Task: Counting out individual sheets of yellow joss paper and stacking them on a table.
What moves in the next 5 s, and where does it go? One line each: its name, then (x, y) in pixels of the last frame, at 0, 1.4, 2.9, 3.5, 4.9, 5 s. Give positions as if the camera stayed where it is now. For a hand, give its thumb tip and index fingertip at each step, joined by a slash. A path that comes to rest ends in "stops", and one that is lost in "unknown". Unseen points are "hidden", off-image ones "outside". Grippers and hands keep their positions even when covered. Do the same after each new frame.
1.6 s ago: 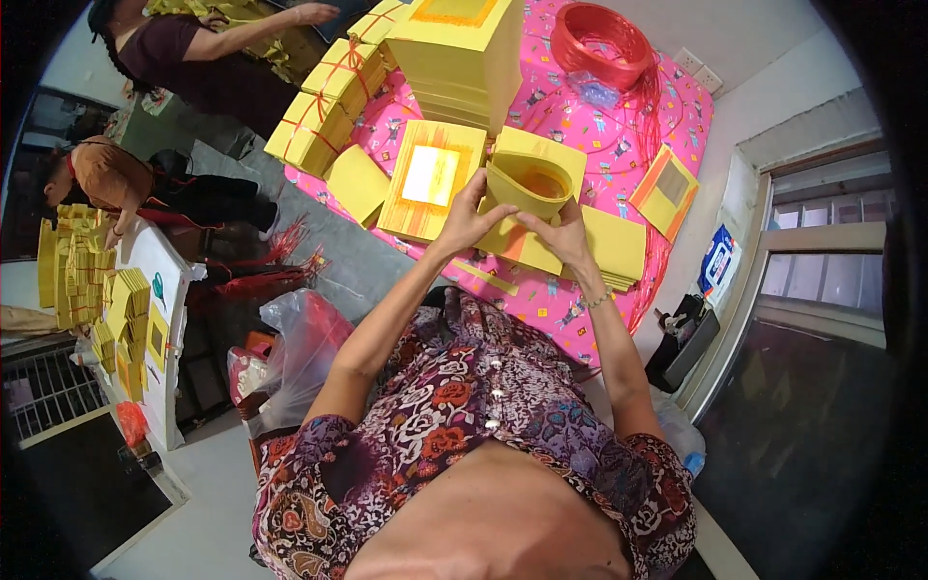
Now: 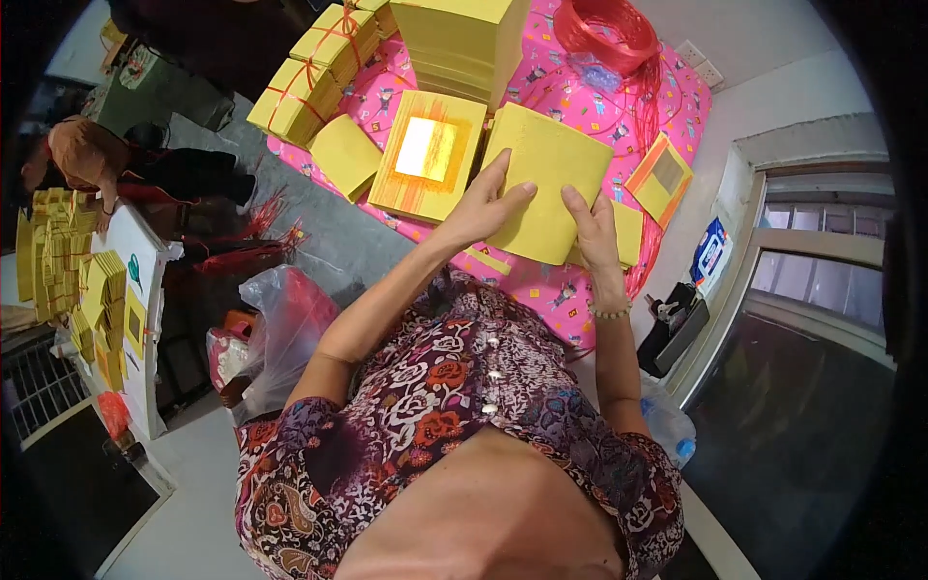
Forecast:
folded sheaf of yellow joss paper: (542, 186) (550, 187) (571, 181) (551, 193) (506, 168) (502, 170)
left hand: (535, 186)/(534, 155) (515, 93)/(554, 112) (538, 175)/(541, 150) (522, 176)/(524, 147) (481, 159)/(478, 135) (476, 161)/(472, 138)
right hand: (567, 188)/(561, 173) (574, 178)/(561, 161) (596, 180)/(587, 164) (600, 170)/(586, 172) (535, 195)/(528, 192) (528, 197)/(522, 195)

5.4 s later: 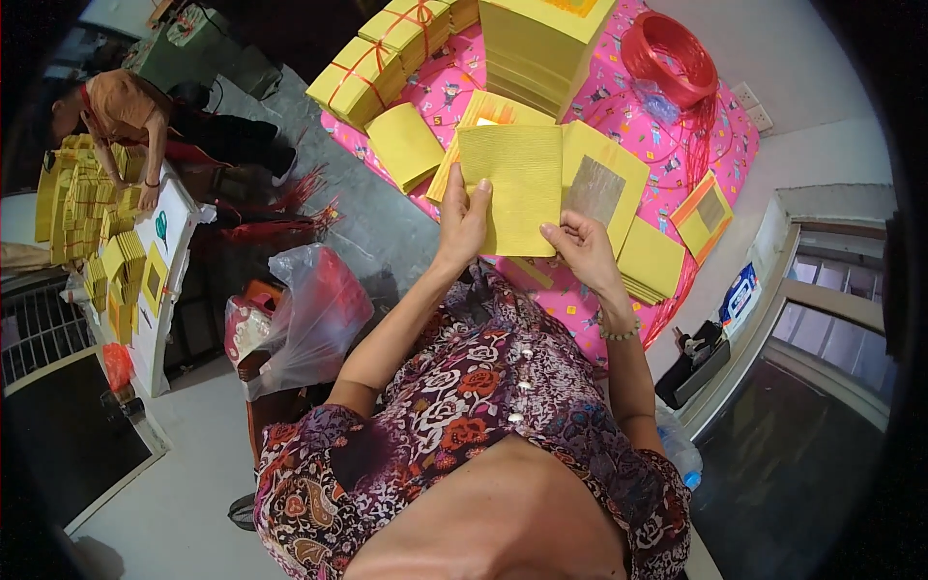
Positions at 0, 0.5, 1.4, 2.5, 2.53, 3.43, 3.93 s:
folded sheaf of yellow joss paper: (512, 190) (446, 188) (399, 151) stops
folded sheaf of yellow joss paper: (493, 113) (493, 113) (493, 113) (490, 168) (491, 169) (495, 169) (504, 166)
left hand: (488, 181)/(485, 159) (425, 194)/(425, 179) (386, 157)/(384, 152) (444, 211)/(441, 190) (445, 213)/(443, 193) (442, 211)/(443, 195) (460, 213)/(474, 184)
right hand: (546, 229)/(542, 232) (513, 230)/(508, 226) (515, 233)/(514, 219) (493, 219)/(506, 219) (493, 218)/(506, 218) (489, 212)/(501, 214) (491, 206)/(502, 206)

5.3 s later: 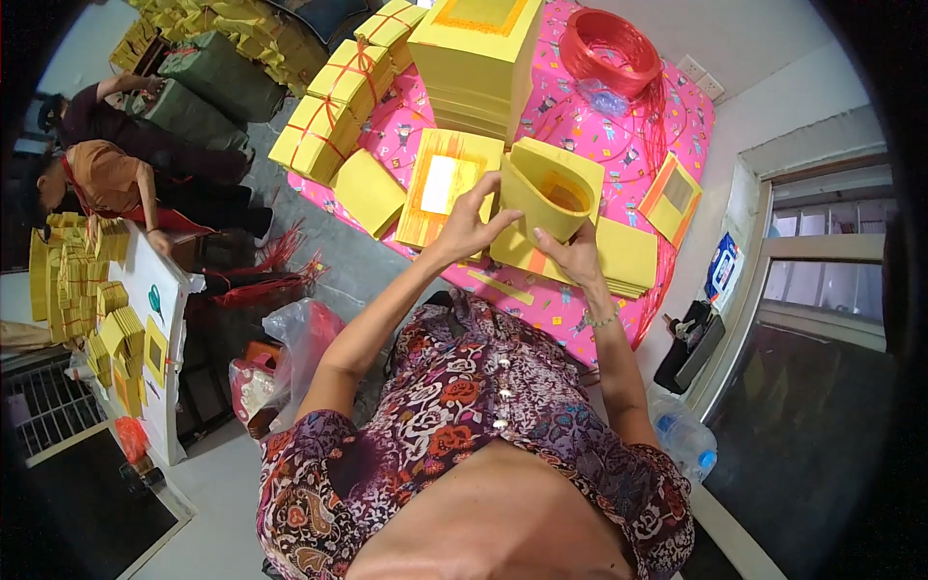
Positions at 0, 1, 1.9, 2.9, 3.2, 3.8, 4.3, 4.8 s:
folded sheaf of yellow joss paper: (545, 194) (564, 201) (555, 205) (560, 206) (554, 207) (531, 220) (511, 226) (491, 220)
left hand: (518, 209)/(506, 174) (536, 216)/(537, 186) (527, 172)/(545, 174) (528, 199)/(532, 177) (527, 204)/(525, 186) (508, 211)/(496, 185) (497, 216)/(481, 192) (474, 209)/(461, 189)
right hand: (536, 232)/(546, 199) (558, 226)/(567, 205) (572, 217)/(565, 194) (562, 227)/(561, 205) (558, 226)/(554, 206) (574, 192)/(564, 195) (575, 180)/(557, 178) (530, 200)/(525, 207)

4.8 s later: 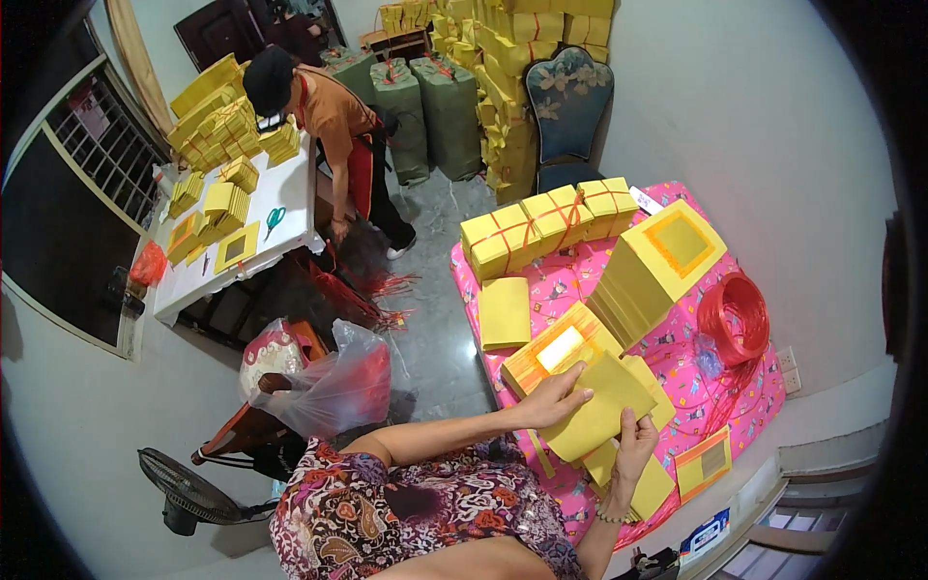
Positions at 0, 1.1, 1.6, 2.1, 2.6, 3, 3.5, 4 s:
folded sheaf of yellow joss paper: (597, 407) (582, 376) (574, 359) (507, 327) (496, 300) (497, 306) (496, 308) (509, 304)
left hand: (590, 393)/(589, 372) (571, 362)/(563, 339) (557, 346)/(554, 322) (490, 318)/(495, 313) (483, 292)/(485, 288) (485, 299)/(485, 295) (487, 306)/(469, 297) (507, 339)/(506, 324)
right hand: (627, 410)/(620, 412) (591, 402)/(587, 406) (577, 403)/(576, 412) (566, 411)/(571, 398) (566, 424)/(569, 413) (556, 418)/(562, 407) (523, 407)/(539, 394) (536, 396)/(543, 399)

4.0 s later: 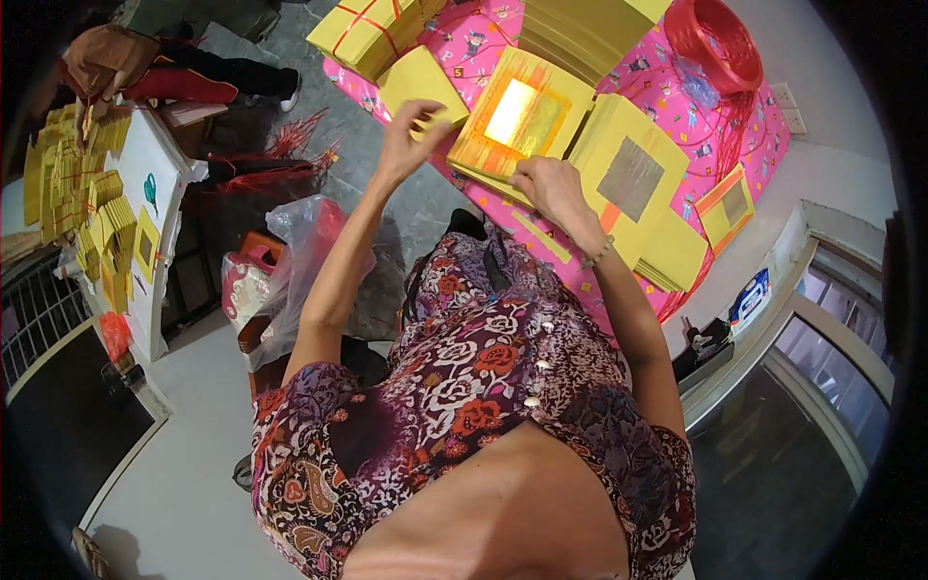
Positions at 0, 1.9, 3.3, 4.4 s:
folded sheaf of yellow joss paper: (522, 119) (559, 132) (674, 182) (666, 192)
left hand: (446, 130)/(436, 113) (513, 138)/(515, 134) (606, 180)/(606, 154) (624, 154)/(626, 131)
right hand: (515, 180)/(526, 179) (569, 144)/(585, 119) (616, 193)/(627, 175) (645, 177)/(648, 159)

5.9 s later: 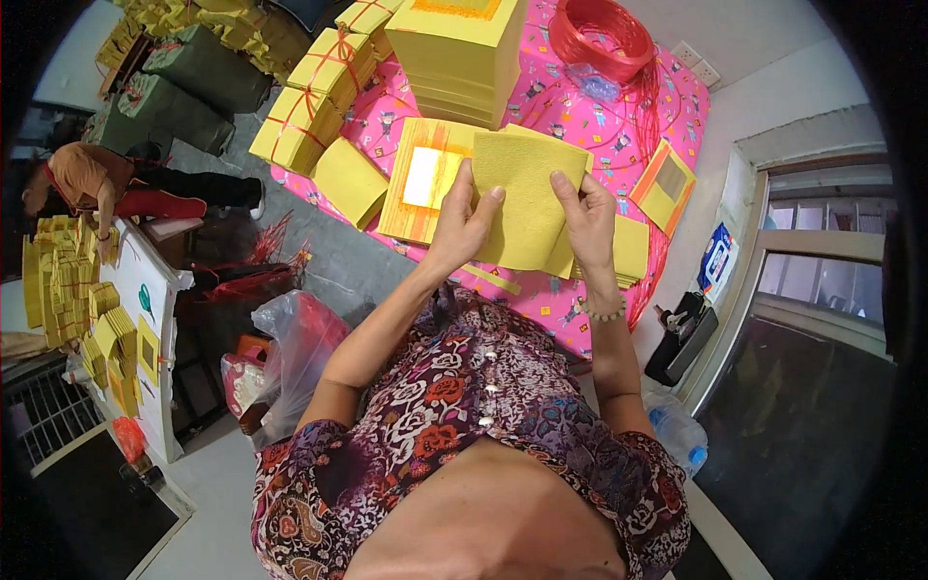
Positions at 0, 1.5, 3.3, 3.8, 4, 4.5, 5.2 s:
folded sheaf of yellow joss paper: (525, 199) (453, 200) (358, 167) stops
left hand: (500, 189)/(499, 166) (432, 191)/(422, 160) (340, 169)/(337, 161) (343, 165)/(339, 160) (344, 165)/(340, 161) (349, 167)/(332, 171) (347, 168)/(322, 174)
right hand: (556, 178)/(548, 169) (483, 207)/(478, 208) (467, 256)/(465, 246) (454, 239)/(454, 229) (453, 234)/(453, 221) (449, 236)/(452, 219) (451, 226)/(462, 222)

